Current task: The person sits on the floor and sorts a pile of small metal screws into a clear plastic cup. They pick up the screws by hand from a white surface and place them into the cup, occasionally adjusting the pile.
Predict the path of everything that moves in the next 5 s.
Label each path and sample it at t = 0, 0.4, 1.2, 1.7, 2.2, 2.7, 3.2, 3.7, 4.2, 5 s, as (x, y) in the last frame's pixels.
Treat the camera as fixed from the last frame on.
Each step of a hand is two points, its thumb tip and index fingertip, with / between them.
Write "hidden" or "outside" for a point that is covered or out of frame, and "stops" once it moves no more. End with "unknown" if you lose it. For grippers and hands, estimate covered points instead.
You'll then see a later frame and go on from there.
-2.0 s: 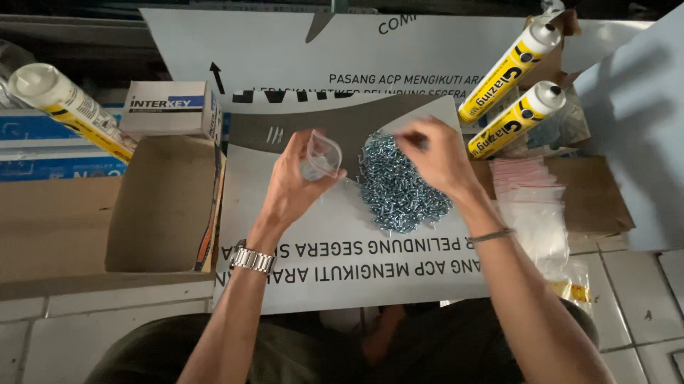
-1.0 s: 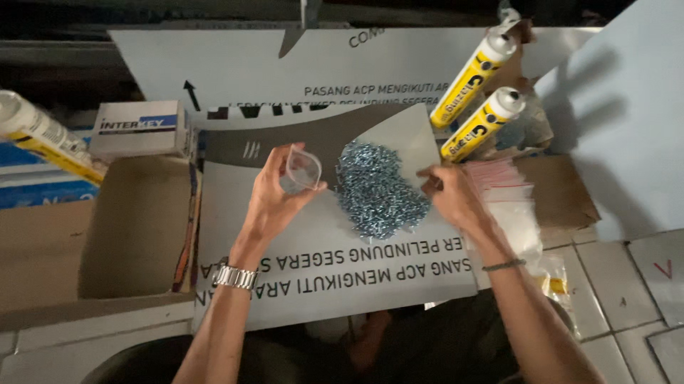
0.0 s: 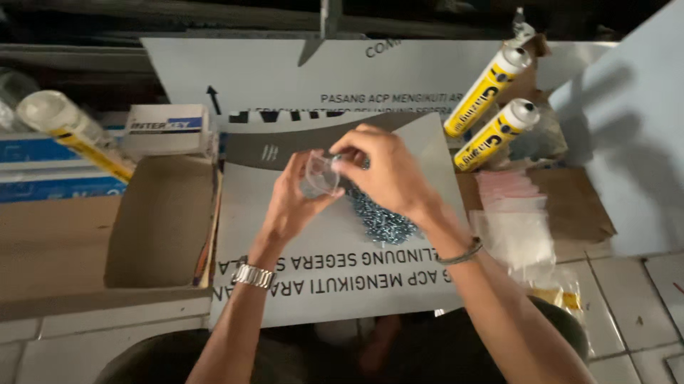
clear zip bag: (318, 177) (320, 176) (320, 179) (320, 175) (320, 177) (325, 158) (325, 161) (314, 167) (317, 169) (328, 172)
left hand: (343, 197)/(323, 151) (343, 194)/(321, 151) (345, 196)/(322, 154) (344, 196)/(321, 153) (342, 195)/(321, 152) (349, 172)/(328, 134) (348, 175)/(327, 137) (341, 180)/(318, 144) (341, 186)/(318, 147) (349, 186)/(329, 147)
right hand: (335, 169)/(332, 156) (452, 194)/(448, 188) (448, 217)/(442, 205) (436, 188)/(436, 181) (391, 158)/(384, 153) (411, 162)/(406, 157) (410, 170)/(409, 165) (423, 178)/(418, 167) (420, 175)/(418, 167) (385, 142)/(374, 133)

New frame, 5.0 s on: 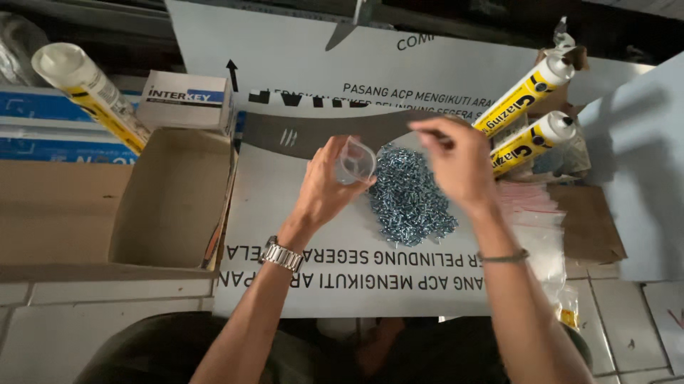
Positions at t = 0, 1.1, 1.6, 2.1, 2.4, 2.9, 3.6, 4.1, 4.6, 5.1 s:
clear zip bag: (354, 164) (356, 166) (356, 170) (354, 166) (345, 162) (342, 159) (327, 156) (329, 161) (341, 170) (349, 185)
pinch of small metal screws: hidden (443, 173) (391, 152) hidden hidden hidden hidden hidden hidden hidden
left hand: (375, 181)/(357, 138) (378, 185)/(359, 142) (378, 188)/(360, 145) (374, 184)/(358, 143) (368, 178)/(349, 137) (371, 176)/(348, 135) (348, 167)/(339, 130) (359, 176)/(331, 143) (372, 199)/(331, 143) (343, 166)/(349, 156)
right hand: (419, 140)/(409, 130) (441, 173)/(443, 168) (394, 157)/(394, 145) (428, 189)/(423, 179) (427, 200)/(428, 186) (434, 193)/(432, 189) (444, 198)/(437, 191) (437, 197)/(432, 190) (413, 193)/(412, 179) (369, 168)/(366, 165)

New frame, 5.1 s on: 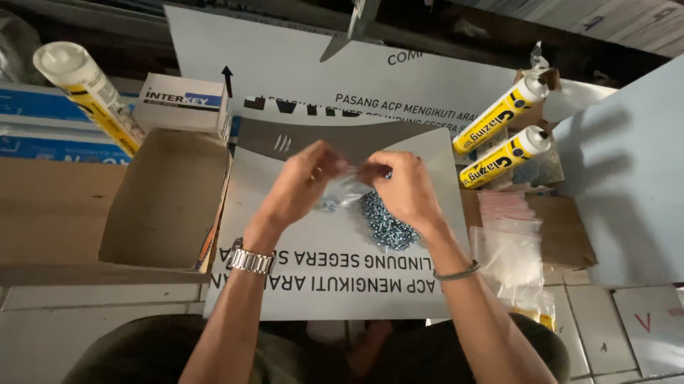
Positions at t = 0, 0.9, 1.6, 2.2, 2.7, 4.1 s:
clear zip bag: (342, 190) (350, 193) (352, 190) (188, 139) (205, 178) (199, 183)
clear zip bag: hidden hidden hidden hidden (518, 253) (503, 227)
left hand: (336, 172)/(342, 162) (343, 174)/(344, 180) (351, 175)/(350, 176) (171, 107)/(160, 120) (227, 158)/(207, 160) (412, 220)/(402, 183)
right hand: (361, 175)/(358, 172) (354, 173)/(358, 176) (361, 176)/(371, 178) (422, 199)/(422, 192) (426, 201)/(427, 193) (503, 217)/(507, 204)

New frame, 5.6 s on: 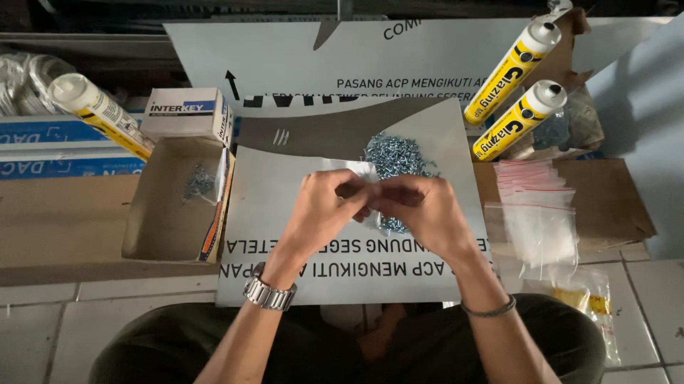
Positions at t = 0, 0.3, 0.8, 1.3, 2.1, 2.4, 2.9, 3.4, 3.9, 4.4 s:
clear zip bag: (367, 192) (375, 189) (381, 170) (391, 163) (331, 158) (326, 163) (323, 166) stops
left hand: (374, 189)/(375, 196) (367, 190)/(367, 196) (370, 190)/(354, 150) (386, 182)/(385, 149) (330, 179)/(334, 137) (325, 183)/(328, 140) (324, 184)/(325, 142) (325, 186)/(323, 146) stops
right hand: (366, 208)/(369, 189) (390, 186)/(384, 167) (380, 182)/(387, 161) (376, 167)/(380, 155) (418, 186)/(413, 166) (419, 181)/(417, 176) (417, 182)/(416, 178) (418, 184)/(419, 181) (420, 178)/(424, 173) (418, 180)/(420, 174)

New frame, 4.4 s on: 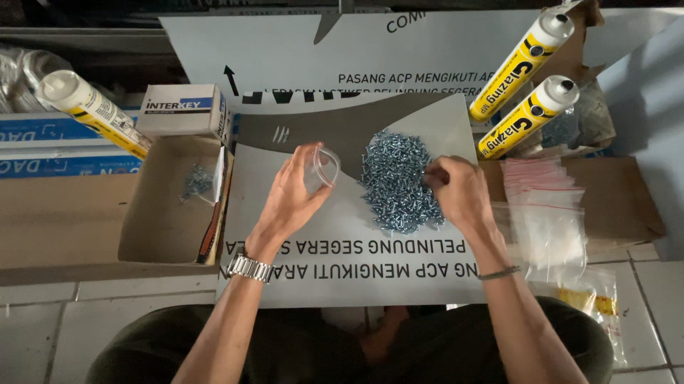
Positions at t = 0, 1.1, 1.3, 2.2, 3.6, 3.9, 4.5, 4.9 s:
clear zip bag: (323, 170) (325, 173) (310, 164) (298, 162) (313, 170) (316, 169) (316, 170) (322, 171)
left hand: (329, 186)/(322, 145) (344, 192)/(330, 141) (325, 180)/(316, 132) (317, 181)/(301, 132) (329, 190)/(318, 143) (332, 191)/(321, 143) (331, 192)/(321, 143) (337, 191)/(328, 144)
right hand: (422, 180)/(424, 174) (339, 160)/(334, 151) (421, 177)/(415, 159) (437, 179)/(435, 167) (407, 165)/(400, 152) (412, 173)/(410, 174) (413, 166)/(415, 165) (341, 154)/(337, 152)

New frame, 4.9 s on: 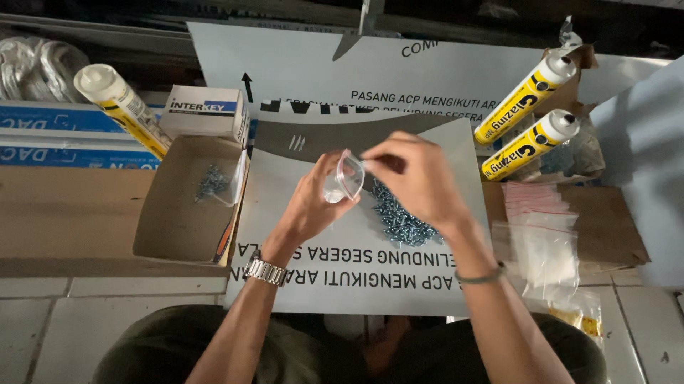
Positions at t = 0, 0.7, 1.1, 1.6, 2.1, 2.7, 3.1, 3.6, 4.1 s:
pinch of small metal screws: hidden hidden (445, 188) (442, 180) (343, 159) hidden hidden hidden hidden
left hand: (357, 199)/(351, 154) (347, 193)/(339, 146) (346, 193)/(339, 146) (347, 196)/(339, 149) (353, 200)/(347, 154) (354, 198)/(345, 152) (352, 195)/(345, 151) (354, 199)/(348, 155) (355, 199)/(349, 155)
right hand: (369, 164)/(365, 161) (441, 195)/(438, 194) (438, 193)/(439, 187) (442, 191)/(442, 176) (350, 171)/(341, 153) (434, 197)/(433, 191) (437, 192)/(436, 187) (388, 164)/(381, 155) (352, 161)/(344, 154)

